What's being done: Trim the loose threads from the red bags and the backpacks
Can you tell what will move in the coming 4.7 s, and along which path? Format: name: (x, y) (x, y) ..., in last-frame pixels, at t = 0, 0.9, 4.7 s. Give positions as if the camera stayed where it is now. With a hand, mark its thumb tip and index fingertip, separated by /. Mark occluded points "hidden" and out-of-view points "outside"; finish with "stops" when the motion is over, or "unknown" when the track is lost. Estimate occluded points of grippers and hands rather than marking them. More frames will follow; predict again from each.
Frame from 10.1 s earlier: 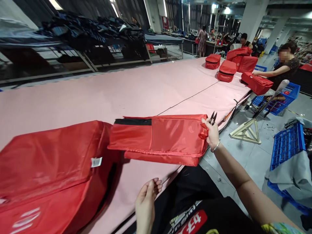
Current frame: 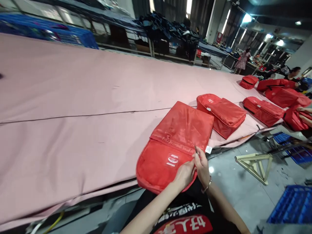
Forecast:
red backpack: (175, 144) (189, 145) (179, 138)
black thread snips: (197, 151) (189, 159) (202, 158)
right hand: (196, 155)/(195, 150) (191, 164)/(191, 160) (200, 157)/(197, 160)

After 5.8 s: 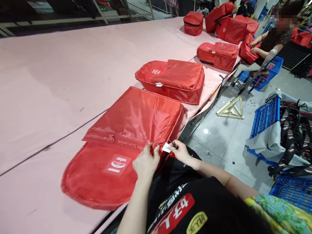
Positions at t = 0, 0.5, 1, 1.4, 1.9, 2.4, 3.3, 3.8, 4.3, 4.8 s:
black thread snips: (174, 144) (172, 141) (174, 138) (177, 139) (173, 137) stops
left hand: (158, 147)/(150, 144) (162, 144)/(151, 144) (160, 141)/(154, 146) (160, 143)/(153, 141) (166, 145)/(161, 144) (159, 142)/(156, 141) (159, 140)/(154, 142) (147, 142)/(148, 142) (158, 142)/(155, 139) (157, 142)/(155, 140)
right hand: (168, 147)/(170, 148) (165, 144)/(170, 145) (165, 143)/(170, 142) (169, 141)/(169, 143) (165, 142)/(169, 141) (163, 141)/(168, 142) (165, 142)/(167, 143) (165, 140)/(169, 144) stops

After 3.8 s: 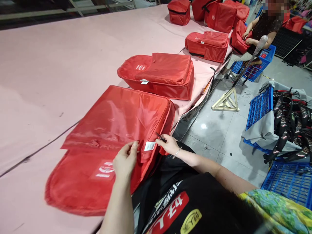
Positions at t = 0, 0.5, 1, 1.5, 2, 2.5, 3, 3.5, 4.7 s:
red backpack: (112, 148) (111, 148) (110, 148) (110, 146) (108, 146) (110, 147) (92, 153) (48, 208) (113, 167)
black thread snips: (161, 138) (163, 137) (164, 137) (163, 137) (163, 137) (164, 140) (169, 135) (130, 161) (123, 150)
left hand: (136, 143)/(137, 143) (148, 142)/(145, 140) (147, 143)/(145, 140) (148, 145)/(147, 145) (159, 151)/(160, 151) (169, 163)/(168, 159) (115, 180)/(120, 181) outside (100, 182)/(94, 163)
right hand: (156, 140)/(160, 144) (157, 141)/(160, 142) (157, 140)/(161, 142) (155, 141)/(160, 143) (157, 141)/(161, 141) (156, 148)/(161, 144) (161, 136)/(163, 140) (129, 164)/(111, 160) (111, 157)/(119, 156)

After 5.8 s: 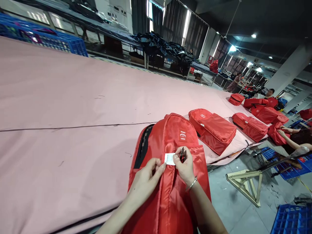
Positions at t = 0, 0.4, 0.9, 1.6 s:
red backpack: (168, 174) (173, 172) (175, 172) (179, 170)
black thread snips: (183, 155) (192, 152) (190, 156) (196, 155)
left hand: (166, 164)/(160, 170) (169, 168)/(166, 170) (174, 170)/(171, 172) (179, 165)/(174, 170)
right hand: (174, 157)/(177, 156) (181, 157)/(184, 155) (179, 161)/(186, 157) (185, 159)/(190, 156)

